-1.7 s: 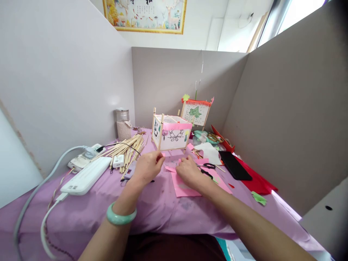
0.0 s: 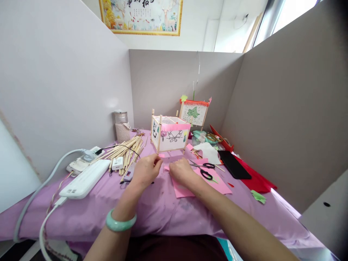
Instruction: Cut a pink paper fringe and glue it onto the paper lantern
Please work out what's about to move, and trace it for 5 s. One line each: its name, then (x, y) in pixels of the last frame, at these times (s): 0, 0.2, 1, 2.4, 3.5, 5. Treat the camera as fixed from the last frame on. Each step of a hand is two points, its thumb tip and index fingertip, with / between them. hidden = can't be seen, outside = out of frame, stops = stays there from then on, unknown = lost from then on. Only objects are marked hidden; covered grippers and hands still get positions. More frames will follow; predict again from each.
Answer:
pink paper fringe strip: (166, 167) (167, 165) (160, 158) (171, 144) (176, 134) (180, 132)
paper lantern with panda drawing: (171, 134) (171, 134) (166, 135) (181, 141) stops
left hand: (161, 160)/(161, 164) (161, 160)/(160, 164) (158, 154)/(154, 158) (167, 140)/(163, 142) (167, 130)/(164, 133) (172, 128)/(167, 132)

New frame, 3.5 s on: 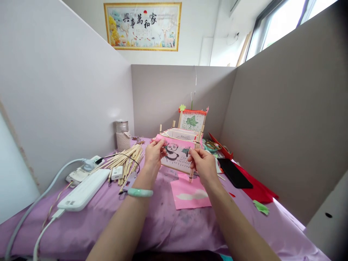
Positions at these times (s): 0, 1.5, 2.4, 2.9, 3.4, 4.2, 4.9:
right hand: (189, 149)/(190, 155) (193, 147)/(193, 156) (195, 146)/(195, 154) (196, 144)/(195, 149) (196, 143)/(197, 149) (195, 143)/(199, 142) (195, 143)/(198, 143)

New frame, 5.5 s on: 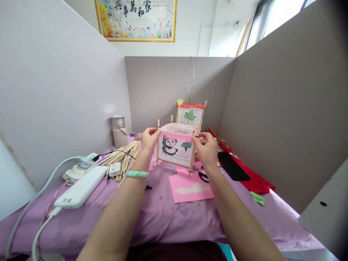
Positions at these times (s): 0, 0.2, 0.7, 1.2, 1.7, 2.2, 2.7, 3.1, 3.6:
left hand: (161, 131)/(158, 130) (160, 131)/(157, 130) (166, 130)/(169, 130) (181, 136)/(183, 136) (181, 134)/(183, 137) (173, 126)/(178, 123) (165, 133)/(168, 133) stops
right hand: (193, 137)/(197, 137) (193, 137)/(197, 137) (201, 135)/(203, 132) (191, 137)/(193, 132) (192, 136)/(194, 137) (195, 135)/(196, 132) (177, 134)/(178, 134) (176, 132)/(177, 136) (178, 131)/(176, 134)

